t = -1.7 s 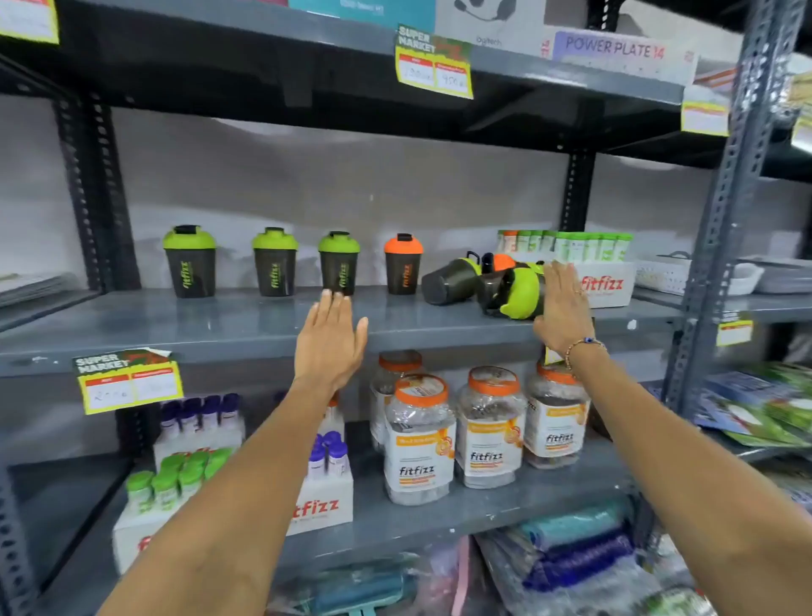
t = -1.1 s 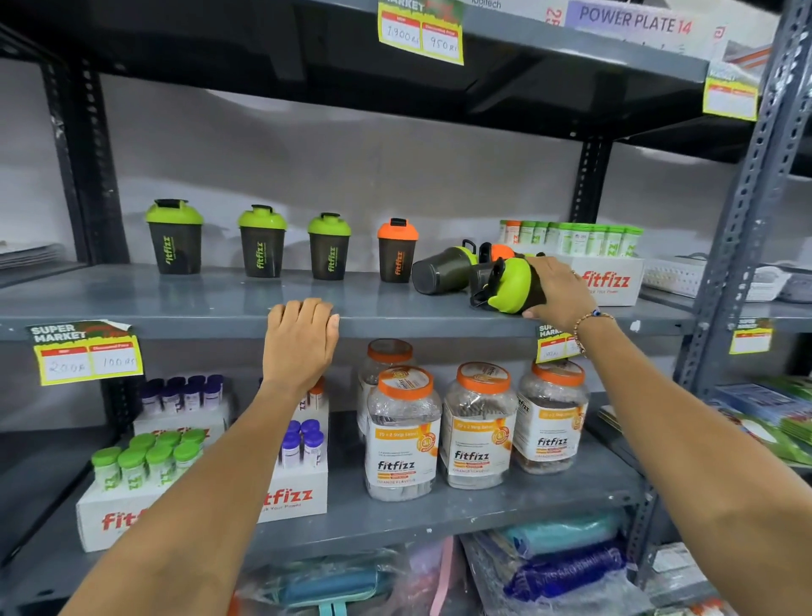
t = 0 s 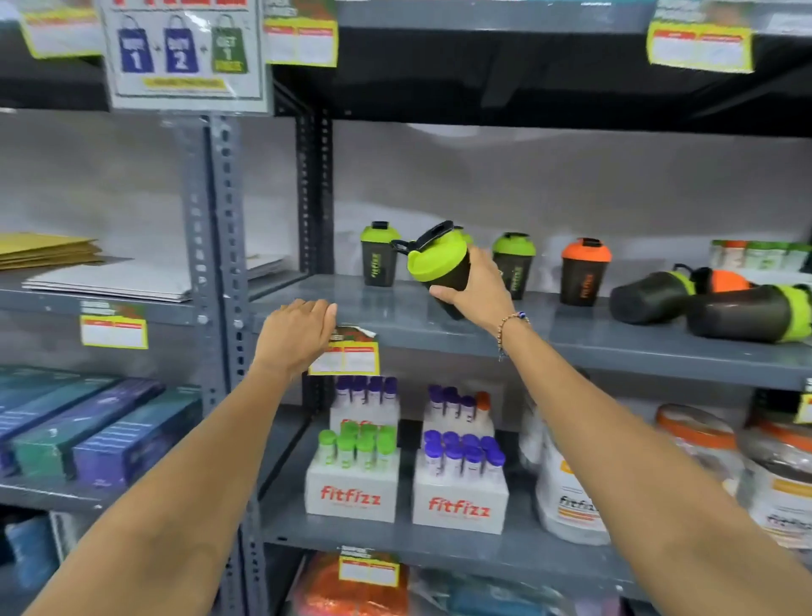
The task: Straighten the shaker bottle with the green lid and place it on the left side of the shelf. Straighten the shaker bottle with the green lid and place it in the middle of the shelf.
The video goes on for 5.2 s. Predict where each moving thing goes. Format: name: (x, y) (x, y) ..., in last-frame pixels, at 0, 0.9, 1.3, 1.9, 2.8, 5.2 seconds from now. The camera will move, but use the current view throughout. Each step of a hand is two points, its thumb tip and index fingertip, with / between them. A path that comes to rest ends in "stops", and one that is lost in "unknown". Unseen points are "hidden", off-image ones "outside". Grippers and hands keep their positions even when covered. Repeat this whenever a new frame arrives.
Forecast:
black shaker bottle with green lid: (444, 269) (372, 264) (363, 263) (362, 264) (354, 264) (341, 265)
left hand: (330, 306)/(315, 324) (296, 305)/(291, 317) (295, 304)/(296, 314) (294, 305)/(296, 313) (295, 304)/(296, 312) (540, 338)/(522, 350)
right hand: (425, 288)/(454, 253) (387, 269)/(395, 269) (359, 291)/(389, 269) (350, 301)/(392, 265) (340, 305)/(383, 269) unknown

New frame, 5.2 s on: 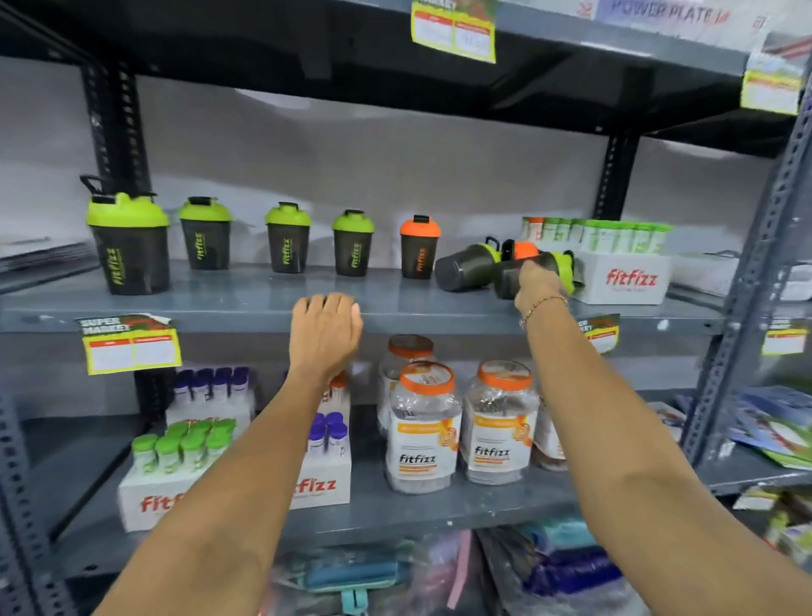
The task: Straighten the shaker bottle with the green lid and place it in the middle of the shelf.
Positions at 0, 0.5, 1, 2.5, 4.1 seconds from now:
black shaker bottle with green lid: hidden hidden (537, 260) (215, 246) (213, 247)
left hand: (351, 309)/(341, 323) (350, 304)/(338, 315) (352, 306)/(341, 317) (79, 304)/(77, 307) (77, 303)/(77, 308)

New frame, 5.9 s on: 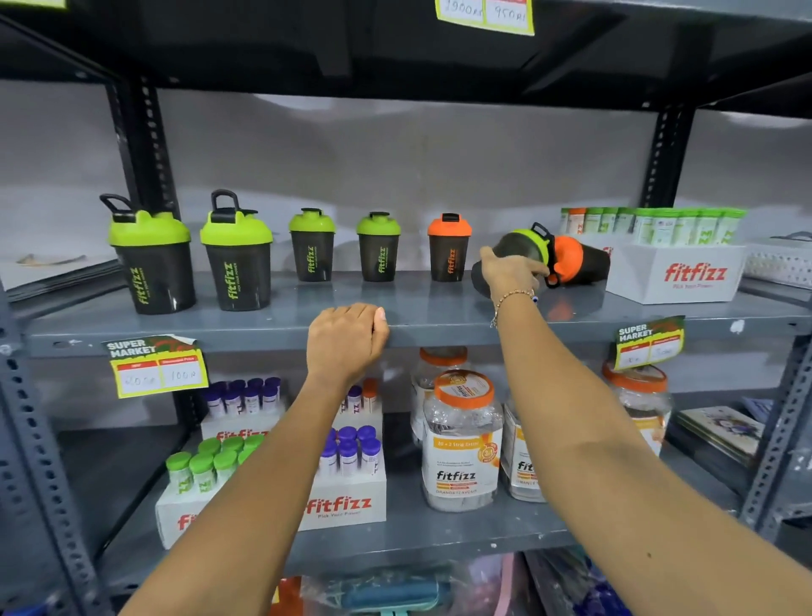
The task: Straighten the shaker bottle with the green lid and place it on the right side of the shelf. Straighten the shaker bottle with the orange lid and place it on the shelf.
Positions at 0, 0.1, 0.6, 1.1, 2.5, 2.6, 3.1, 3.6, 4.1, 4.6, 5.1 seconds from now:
black shaker bottle with green lid: (514, 258) (505, 254) (362, 259) (346, 259) stops
black shaker bottle with orange lid: (577, 262) (577, 262) (577, 262) (577, 262) (577, 262) (577, 262) (577, 262) (577, 262) (573, 261) (562, 260) (530, 247)
left hand: (375, 308)/(368, 325) (374, 310)/(366, 324) (291, 331)/(273, 318) (285, 324)/(271, 316) (285, 325)/(273, 318) (285, 325)/(273, 319) (286, 325)/(274, 318) (363, 320)/(361, 332) (458, 308)/(446, 325) (458, 310)/(448, 313) (461, 310)/(449, 316)
right hand: (487, 250)/(518, 271) (471, 255)/(510, 274) (347, 291)/(366, 268) (345, 295)/(360, 266) (337, 309)/(376, 265) (337, 309)/(376, 265) (337, 307)/(370, 269) (424, 298)/(432, 274) (579, 284)/(591, 259) (556, 270)/(575, 248) (532, 273)/(541, 237)

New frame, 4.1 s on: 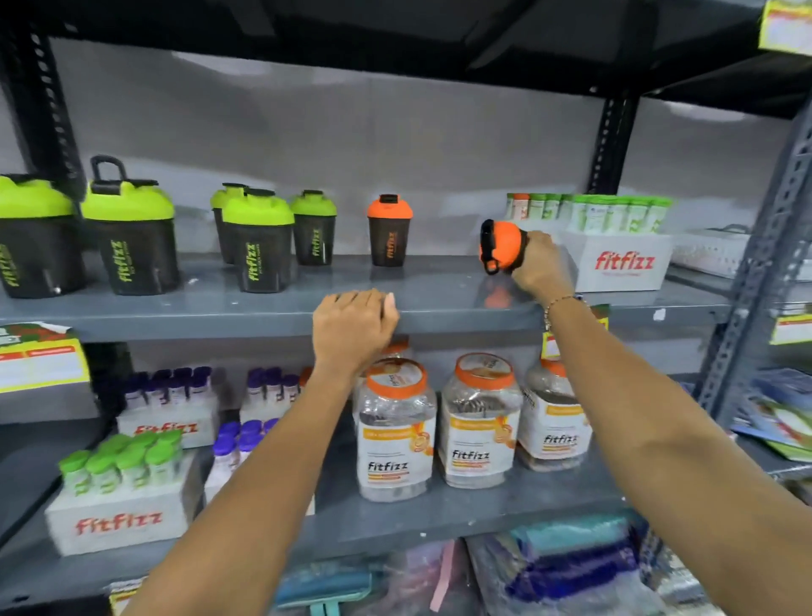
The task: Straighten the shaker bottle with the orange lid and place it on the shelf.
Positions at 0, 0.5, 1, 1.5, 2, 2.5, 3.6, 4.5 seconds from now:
black shaker bottle with orange lid: (514, 248) (507, 245) (474, 232) (398, 234) (361, 239) (362, 240) (351, 242) (349, 241)
left hand: (380, 295)/(371, 313) (381, 297)/(375, 299) (383, 297)/(375, 303) (317, 308)/(322, 306) (174, 296)/(182, 309) (173, 297)/(185, 301) stops
right hand: (513, 271)/(527, 246) (494, 256)/(515, 234) (468, 259)/(480, 222) (382, 249)/(412, 232) (325, 254)/(392, 240) (345, 276)/(384, 250) (336, 276)/(377, 248) (333, 288)/(371, 250)

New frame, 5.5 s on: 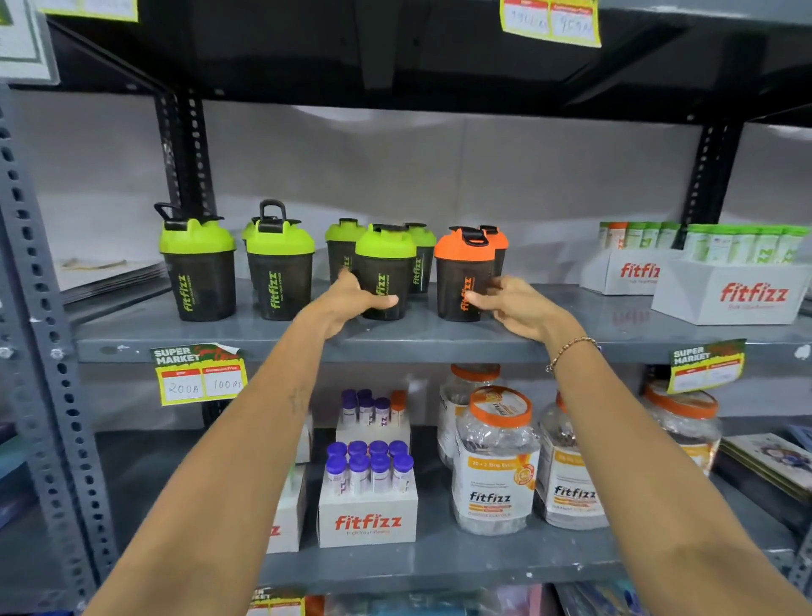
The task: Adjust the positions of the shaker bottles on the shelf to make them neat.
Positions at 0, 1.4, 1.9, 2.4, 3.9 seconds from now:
black shaker bottle with green lid: (199, 269) (199, 269) (199, 269) (199, 269) (240, 269)
black shaker bottle with green lid: (280, 269) (280, 269) (280, 269) (280, 269) (325, 270)
black shaker bottle with green lid: (384, 271) (432, 271) stops
black shaker bottle with orange lid: (464, 273) (507, 273) stops
left hand: (398, 303)/(362, 279) (448, 304)/(420, 287) (391, 274)/(370, 269) (181, 261)/(142, 253) (243, 317)/(227, 283)
right hand: (464, 302)/(459, 285) (510, 317)/(508, 292) (484, 276)/(497, 266) (280, 288)/(330, 257) (323, 308)/(321, 293)

